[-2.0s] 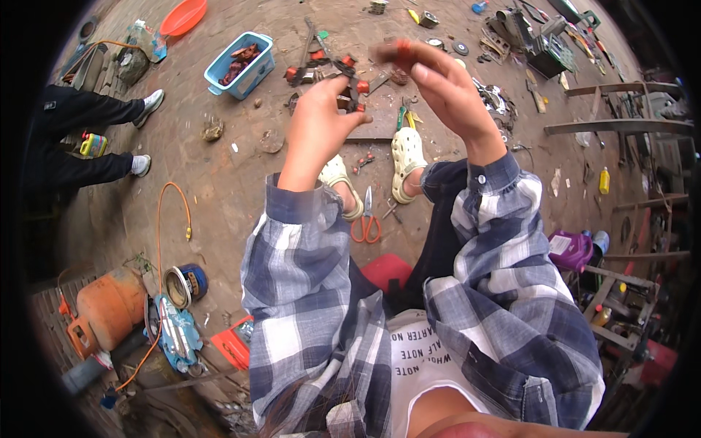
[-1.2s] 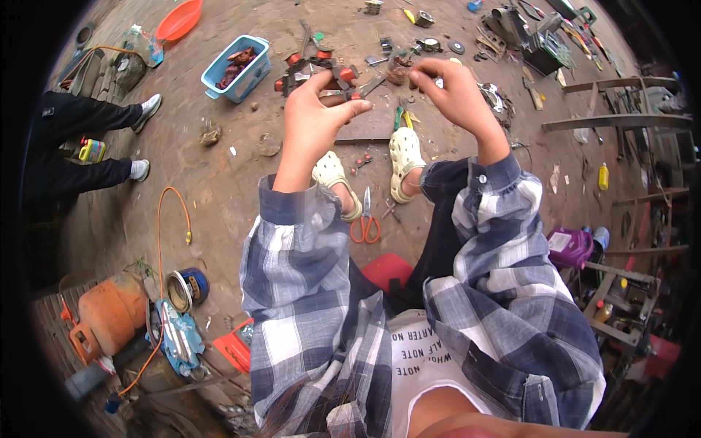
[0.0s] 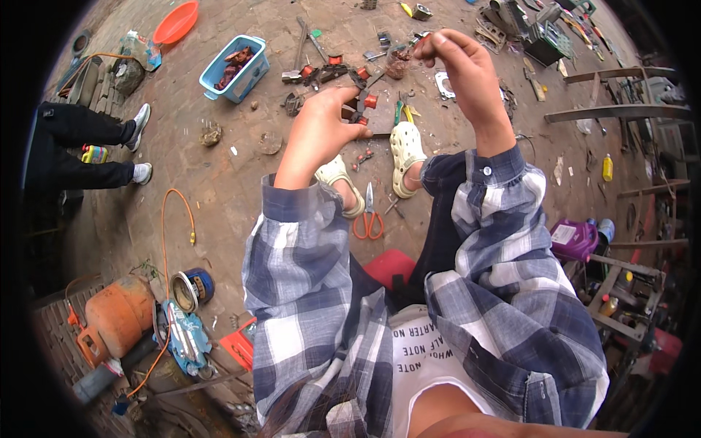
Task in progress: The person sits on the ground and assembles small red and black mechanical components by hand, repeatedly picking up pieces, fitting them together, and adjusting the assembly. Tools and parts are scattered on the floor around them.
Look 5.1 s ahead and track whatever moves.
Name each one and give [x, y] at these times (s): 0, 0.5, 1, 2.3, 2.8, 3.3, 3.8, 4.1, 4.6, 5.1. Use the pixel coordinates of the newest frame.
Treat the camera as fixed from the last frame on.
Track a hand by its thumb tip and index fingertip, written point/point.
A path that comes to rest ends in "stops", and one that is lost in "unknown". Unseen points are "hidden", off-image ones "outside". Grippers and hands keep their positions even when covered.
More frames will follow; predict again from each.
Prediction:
black stator with red copper coils: [342, 83] [289, 75] [332, 72] [348, 86] [307, 77] [314, 63] [255, 81] [294, 65] [303, 68] [333, 82]
small coil of red copper wire: [423, 47] [414, 74] [494, 26] [520, 17] [577, 111] [528, 23] [457, 98] [445, 7] [405, 5] [382, 53]
left hand: [364, 128]/[354, 91] [332, 77]/[321, 71] [366, 99]/[354, 71] [361, 138]/[362, 101] [352, 85]/[342, 76] [346, 97]/[333, 70] [300, 90]/[283, 75] [328, 104]/[311, 74] [338, 108]/[322, 76] [356, 126]/[350, 91]
right hand: [442, 37]/[425, 46] [431, 70]/[420, 84] [517, 31]/[509, 27] [538, 25]/[532, 18] [614, 113]/[596, 128] [504, 28]/[509, 17] [510, 136]/[466, 94] [426, 44]/[433, 14] [413, 40]/[393, 9] [384, 48]/[380, 68]

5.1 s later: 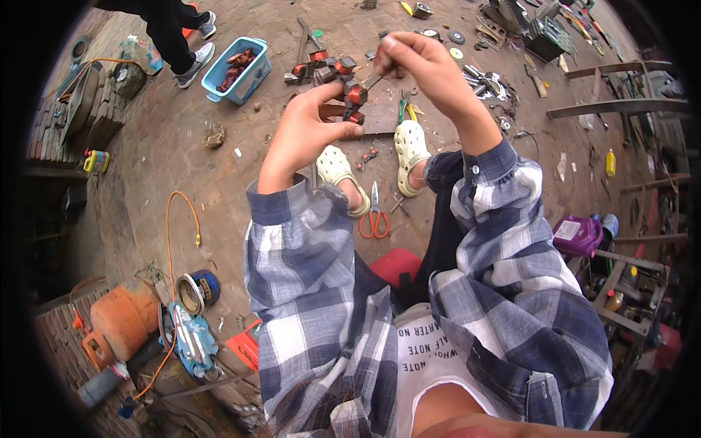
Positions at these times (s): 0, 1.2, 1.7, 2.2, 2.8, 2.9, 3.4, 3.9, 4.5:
black stator with red copper coils: [336, 82] [309, 81] [352, 89] [355, 80] [337, 79] [354, 82] [324, 79] [342, 82] [343, 72]
small coil of red copper wire: [384, 53] [392, 62] [447, 54] [445, 10] [393, 67] [405, 47] [391, 82] [400, 64] [443, 28]
left hand: [360, 126]/[353, 91] [361, 100]/[345, 84] [380, 93]/[381, 91] [389, 121]/[375, 89] [370, 122]/[357, 87] [378, 128]/[370, 90] [369, 107]/[352, 87] [355, 81]/[362, 79] [370, 102]/[361, 72]
right hand: [387, 47]/[383, 67] [414, 56]/[404, 76] [473, 41]/[469, 68] [451, 29]/outside [401, 57]/[393, 70] [411, 40]/[401, 54] [399, 76]/[385, 85] [419, 51]/[408, 68] [463, 22]/[449, 19]

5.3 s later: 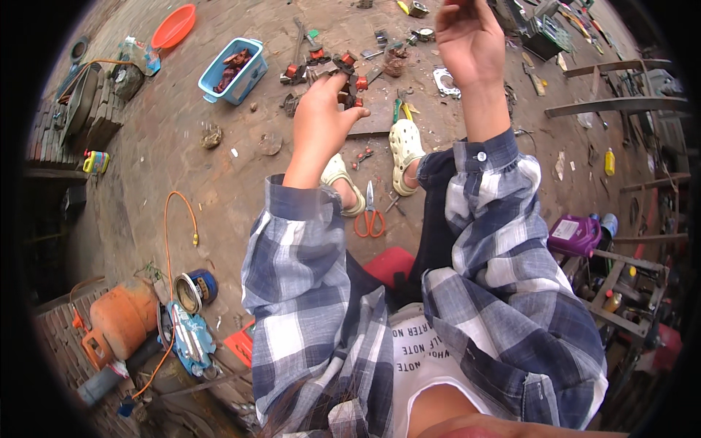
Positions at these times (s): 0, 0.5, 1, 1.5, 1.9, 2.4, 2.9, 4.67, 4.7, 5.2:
black stator with red copper coils: [329, 74] [305, 74] [320, 64] [305, 67] [306, 63] [304, 74] [339, 72] [374, 34] [379, 35] [324, 38]
small coil of red copper wire: [459, 5] [371, 147] [449, 11] outside outside [371, 4] [370, 53] [483, 2] [485, 5] [488, 76]
left hand: [360, 109]/[343, 80] [341, 71]/[337, 72] [337, 67]/[338, 55] [353, 92]/[334, 71] [344, 99]/[330, 64] [346, 98]/[332, 74] [375, 105]/[364, 74] [397, 70]/[397, 55] [403, 73]/[404, 57] [365, 55]/[360, 44]
right hand: outside [386, 140]/[384, 142] [477, 2]/[476, 26] outside [428, 20]/[427, 3] [374, 41]/[357, 7] [375, 33]/[377, 57] [490, 11]/[470, 17] [493, 9]/[475, 15] [512, 82]/[489, 80]

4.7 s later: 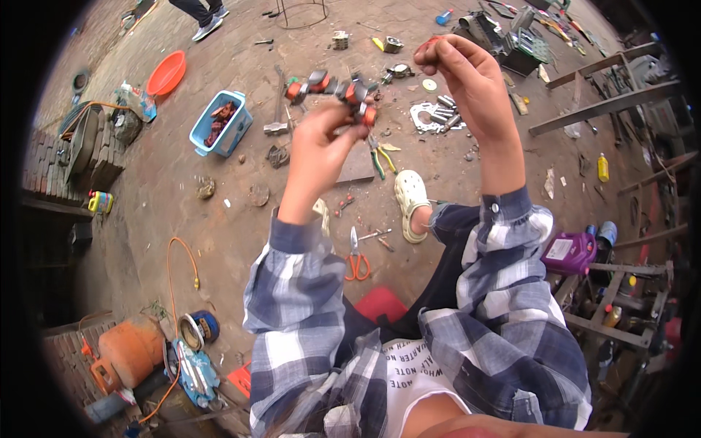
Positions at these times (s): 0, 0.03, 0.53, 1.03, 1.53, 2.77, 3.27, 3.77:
black stator with red copper coils: [335, 94] [340, 95] [292, 101] [268, 102] [348, 116] [326, 108] [375, 108] [382, 99]
small coil of red copper wire: [432, 47] [437, 48] [424, 138] [394, 119] [377, 62] [370, 96] [380, 98] [389, 88]
left hand: [359, 127]/[359, 112] [364, 130]/[365, 114] [330, 115]/[326, 104] [308, 108]/[302, 92] [373, 126]/[375, 113] [352, 121]/[347, 122] unknown
right hand: [438, 56]/[421, 66] [445, 51]/[429, 61] [447, 141]/[426, 141] [394, 122]/[403, 122] [382, 77]/[378, 61] [349, 119]/[365, 103] [364, 122]/[385, 111] [372, 108]/[392, 97]

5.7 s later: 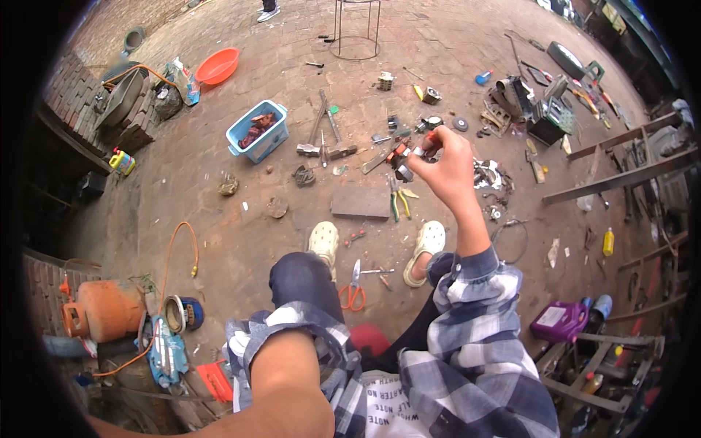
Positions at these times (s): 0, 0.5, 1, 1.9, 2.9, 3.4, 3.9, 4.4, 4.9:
black stator with red copper coils: [403, 157] [405, 154] [399, 147] [389, 124] [369, 128] [327, 146] [333, 147] [329, 146] [343, 148]
small coil of red copper wire: [432, 139] [426, 140] [419, 129] [447, 124] [425, 134] [396, 152] [386, 147] [391, 168] [401, 121]
right hand: [412, 156]/[431, 149] [410, 154]/[426, 149] [385, 144]/[406, 139] [420, 119]/[429, 125] [402, 145]/[416, 141] [382, 175]/[389, 158] [380, 163]/[387, 154] [391, 181]/[393, 174] [395, 152]/[393, 123]

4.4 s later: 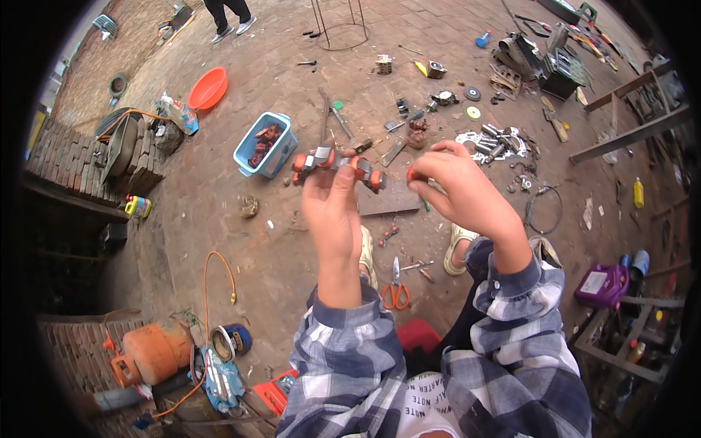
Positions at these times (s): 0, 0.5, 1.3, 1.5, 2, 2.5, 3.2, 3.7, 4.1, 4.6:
black stator with red copper coils: [338, 164] [356, 164] [337, 163] [327, 164] [331, 162] [349, 161] [346, 164] [370, 167] [344, 163] [336, 164]
small coil of red copper wire: [414, 173] [415, 124] [439, 163] [418, 233] [421, 183] [461, 153] [407, 162] [423, 146] [407, 211] [456, 171]
left hand: [348, 166]/[336, 147] [370, 173]/[357, 149] [352, 165]/[343, 153] [356, 164]/[345, 159] [363, 165]/[353, 158] [362, 167]/[358, 154] [372, 165]/[362, 157] [392, 177]/[383, 162] [374, 168]/[363, 163] [335, 164]/[337, 150]
right hand: [416, 188]/[417, 180] [416, 161]/[406, 128] [436, 177]/[443, 171] [433, 238]/[424, 224] [417, 194]/[424, 188] [461, 138]/[463, 159] [407, 175]/[410, 165] [422, 158]/[424, 155] [417, 208]/[417, 212] [458, 173]/[459, 184]

